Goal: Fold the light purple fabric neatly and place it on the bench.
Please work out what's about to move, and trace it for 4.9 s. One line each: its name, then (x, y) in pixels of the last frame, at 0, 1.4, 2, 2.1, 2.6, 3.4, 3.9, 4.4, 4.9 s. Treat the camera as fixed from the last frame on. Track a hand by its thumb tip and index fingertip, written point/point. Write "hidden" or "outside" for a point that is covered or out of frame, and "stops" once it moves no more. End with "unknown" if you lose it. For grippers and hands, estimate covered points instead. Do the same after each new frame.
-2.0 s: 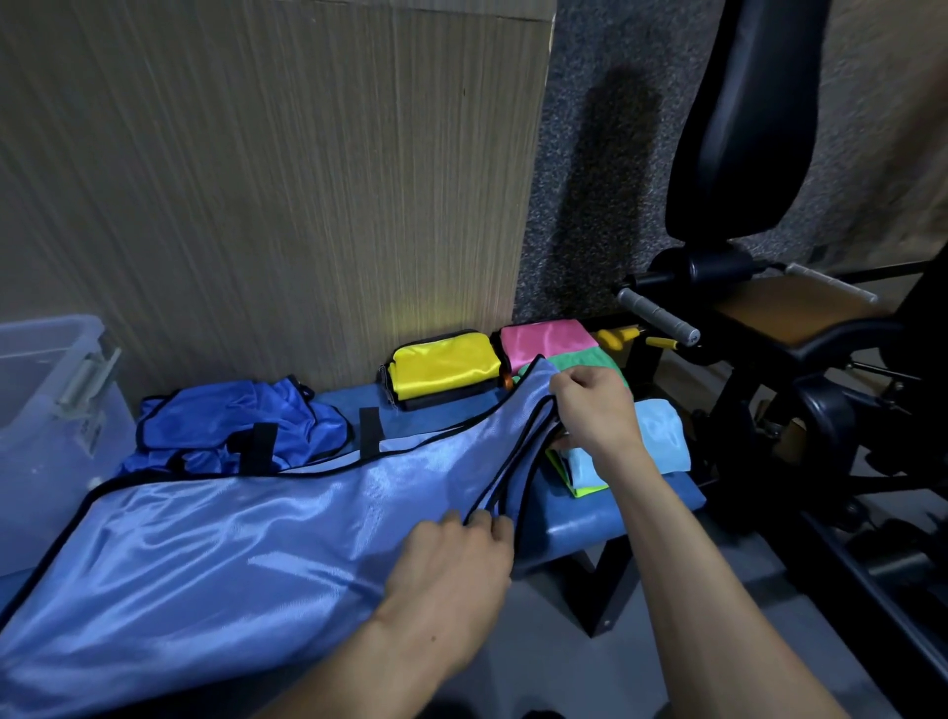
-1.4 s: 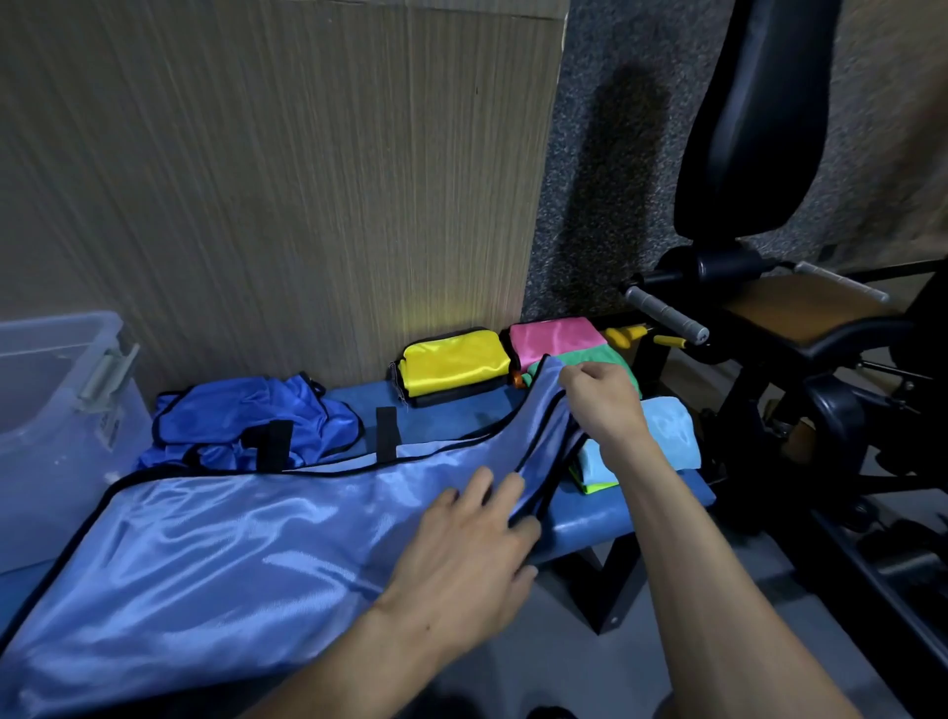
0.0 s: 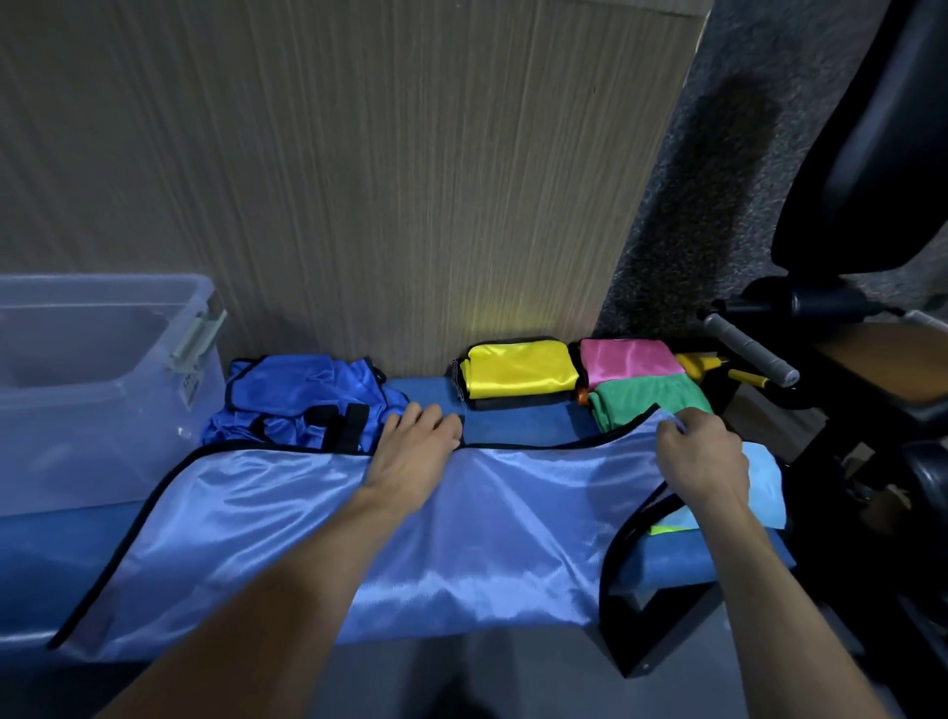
light purple fabric vest: (400, 541) (319, 549) (305, 539) (307, 541) (316, 549) (427, 537) (410, 544) (411, 543) (432, 544)
left hand: (452, 435)/(453, 438) (243, 477)/(210, 472) (185, 409)/(167, 464) (197, 406)/(177, 442) (202, 466)/(191, 431) (415, 533)/(419, 486) (304, 445)/(271, 445) (267, 447)/(263, 448) (417, 477)/(433, 467)
right hand: (677, 426)/(684, 449) (361, 471)/(351, 456) (382, 439)/(381, 449) (371, 452)/(378, 452) (412, 477)/(454, 497) (516, 462)/(533, 489) (512, 469)/(530, 498) (513, 469)/(525, 497) (507, 464)/(517, 448)

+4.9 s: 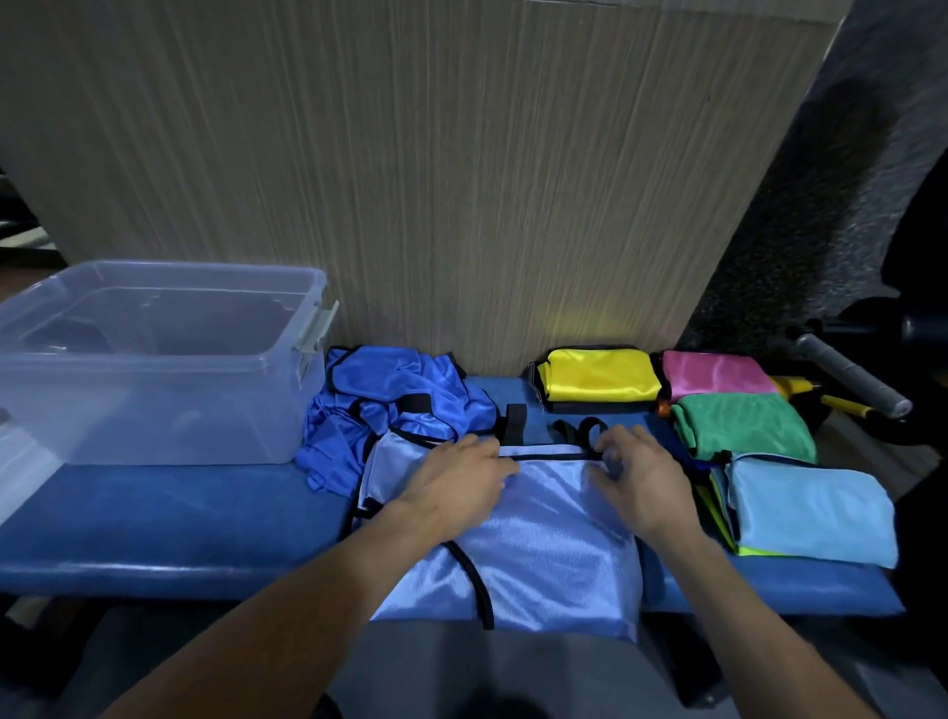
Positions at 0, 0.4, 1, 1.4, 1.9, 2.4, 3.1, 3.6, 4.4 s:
light purple fabric vest: (511, 537) (506, 536) (498, 531) (499, 529) (507, 522) (538, 511) (472, 523) (465, 513) (468, 493)
left hand: (501, 470)/(515, 463) (500, 476)/(515, 435) (484, 426)/(482, 433) (469, 451)/(486, 439) (500, 504)/(501, 452) (542, 522)/(533, 459) (437, 429)/(445, 466) (421, 446)/(422, 428) (430, 581)/(467, 542)
right hand: (589, 467)/(599, 453) (570, 439)/(575, 452) (557, 431)/(563, 439) (561, 438)/(594, 437) (582, 456)/(602, 495) (600, 473)/(593, 470) (417, 497)/(421, 468) (482, 644)/(469, 523) (532, 549)/(507, 532)

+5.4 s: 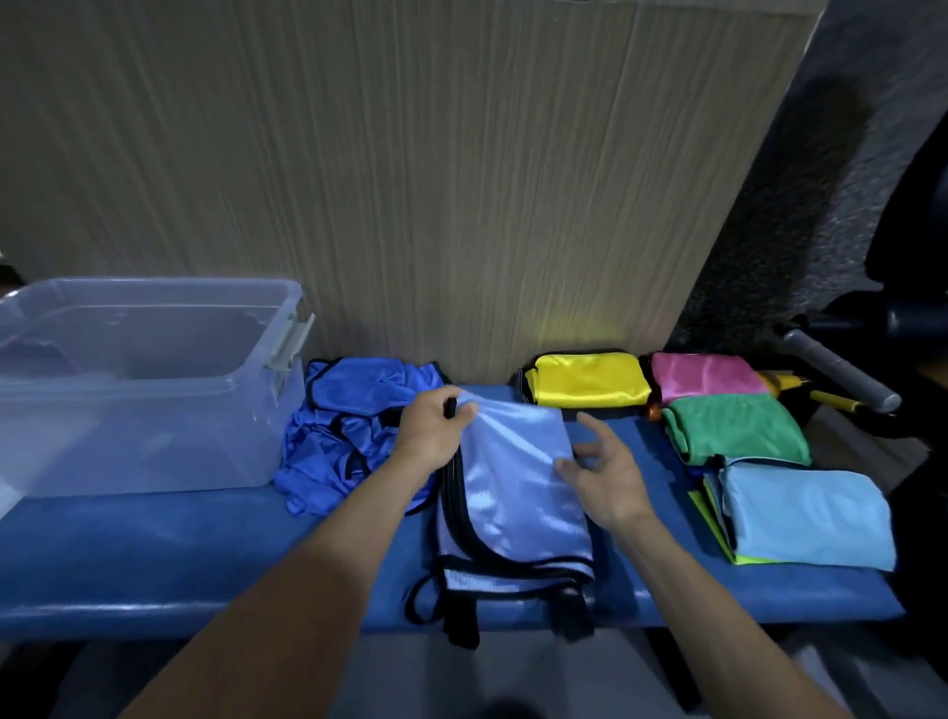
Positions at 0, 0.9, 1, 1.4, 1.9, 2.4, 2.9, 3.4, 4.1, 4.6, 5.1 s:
light purple fabric vest: (512, 504) (512, 519) (516, 520) (513, 506) (506, 519) (512, 530) (520, 533) (514, 517) (524, 558) (518, 540) (515, 531)
left hand: (471, 405)/(472, 404) (516, 534)/(538, 517) (526, 549)/(555, 521) (524, 568)/(527, 569) (451, 642)/(419, 571) (470, 612)/(459, 575) (463, 612)/(463, 589) (461, 516)/(463, 506) (459, 528)/(430, 560) (454, 473)/(430, 531) (449, 476)/(432, 514)
right hand: (556, 459)/(580, 413) (576, 594)/(555, 579) (576, 595)/(559, 581) (552, 530)/(585, 554) (544, 532)/(562, 527) (526, 579)/(501, 507) (522, 604)/(483, 518) (550, 646)/(505, 544) (576, 525)/(569, 521) (560, 477)/(588, 515) (541, 479)/(557, 500)

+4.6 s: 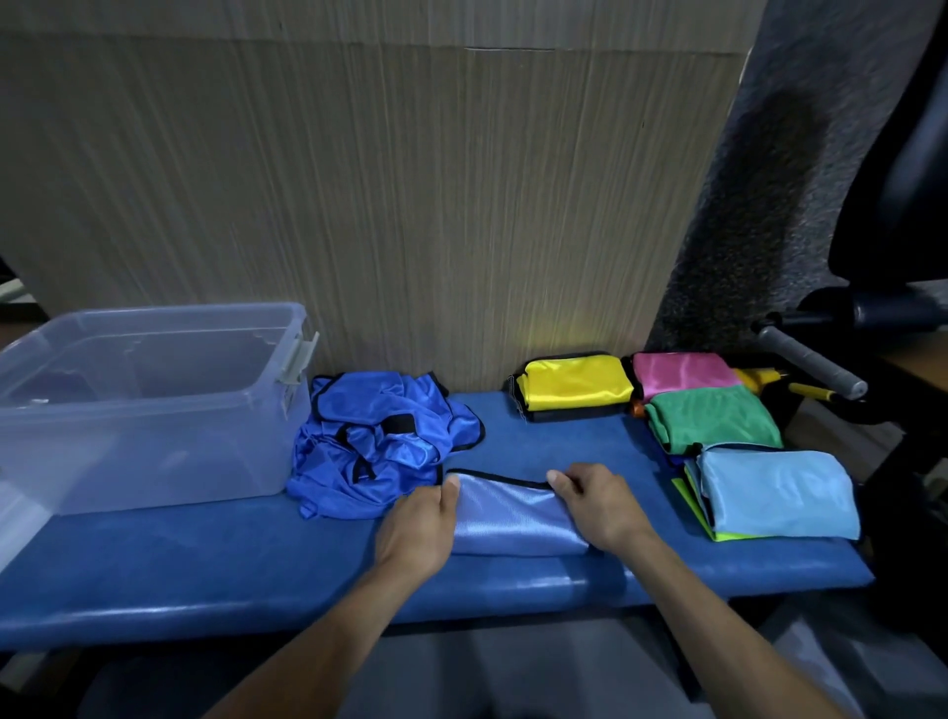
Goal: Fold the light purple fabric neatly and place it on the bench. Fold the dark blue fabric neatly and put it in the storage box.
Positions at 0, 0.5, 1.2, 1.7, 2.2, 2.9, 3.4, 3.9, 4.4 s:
light purple fabric vest: (511, 516) (509, 508) (507, 512) (561, 480) (582, 422) (601, 425) (580, 432) stops
dark blue fabric vest: (376, 442) (376, 442) (376, 442) (376, 442) (376, 442) (379, 441) (421, 473) (423, 481) (440, 524)
left hand: (454, 470)/(435, 524) (450, 473)/(436, 511) (445, 488)/(450, 492) (547, 517)/(548, 465) (548, 469)/(569, 426) (437, 430)/(429, 409) (408, 456)/(411, 456) (351, 382)/(368, 393) (399, 482)/(379, 465)
right hand: (551, 469)/(579, 503) (534, 471)/(550, 492) (535, 460)/(557, 488) (566, 444)/(587, 450) (582, 454)/(574, 437) (538, 462)/(536, 422) (473, 515)/(478, 458) (510, 407)/(496, 420) (485, 439)/(510, 462)

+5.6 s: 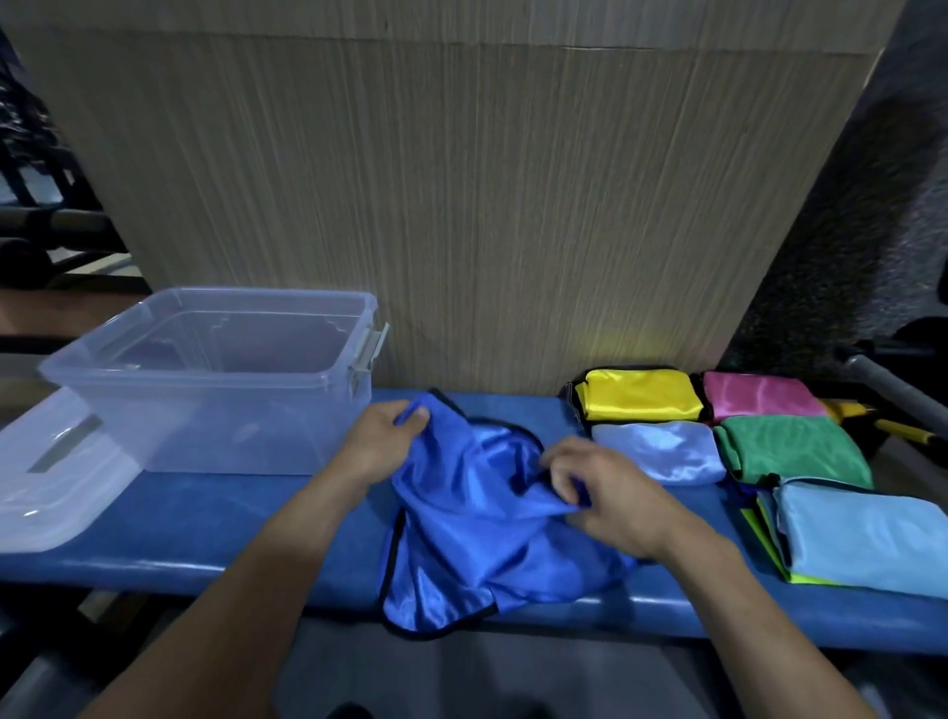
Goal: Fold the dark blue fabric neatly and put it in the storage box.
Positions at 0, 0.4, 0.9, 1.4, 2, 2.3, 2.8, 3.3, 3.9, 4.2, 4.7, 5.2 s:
dark blue fabric vest: (489, 522) (496, 538) (525, 473) (519, 501) (506, 476) (532, 473) (533, 485) (484, 522) (492, 539) (480, 520) (441, 482) (418, 449)
left hand: (423, 407)/(427, 429) (487, 563)/(490, 515) (444, 328)/(444, 290) (527, 598)/(499, 528) (408, 462)/(421, 444) (386, 576)/(393, 548) (400, 501)/(393, 492) (462, 460)/(478, 461) (501, 461)/(509, 448) (474, 414)/(485, 418) (330, 116)/(336, 112) outside
right hand: (577, 516)/(581, 496) (546, 544)/(535, 494) (602, 403)/(572, 398) (574, 408)/(576, 407) (586, 461)/(609, 410) (449, 528)/(458, 485) (482, 457)/(494, 475) (550, 426)/(515, 441) (522, 450)/(493, 426) (495, 482)/(517, 469) (533, 509)/(565, 517) (819, 201)/(882, 257)

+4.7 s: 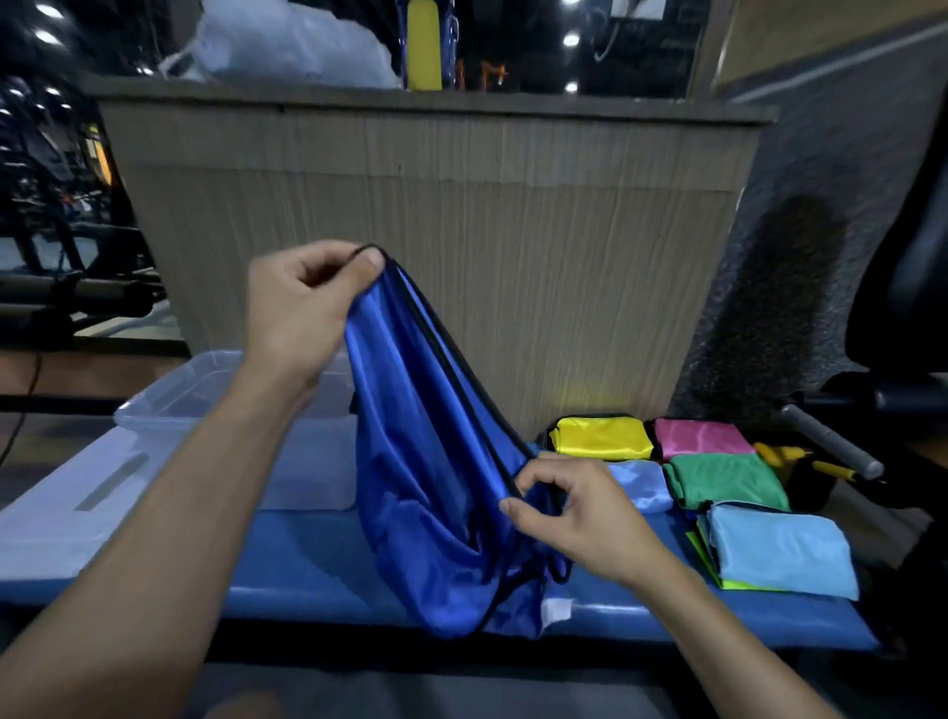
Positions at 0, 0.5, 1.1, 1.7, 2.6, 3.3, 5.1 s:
dark blue fabric vest: (441, 482) (430, 450) (474, 480) (491, 507) (503, 515) (486, 516) (618, 585)
left hand: (380, 256)/(386, 258) (268, 132)/(272, 151) (266, 232)/(275, 230) (304, 277)/(295, 278) (283, 284)/(315, 293) (292, 264)/(337, 289) (623, 538)/(633, 550)
right hand: (504, 502)/(527, 509) (652, 307)/(680, 338) (722, 332)/(722, 333) (732, 332)/(724, 332) (773, 309)/(742, 323) (786, 350)/(762, 363) (598, 340)/(576, 316)

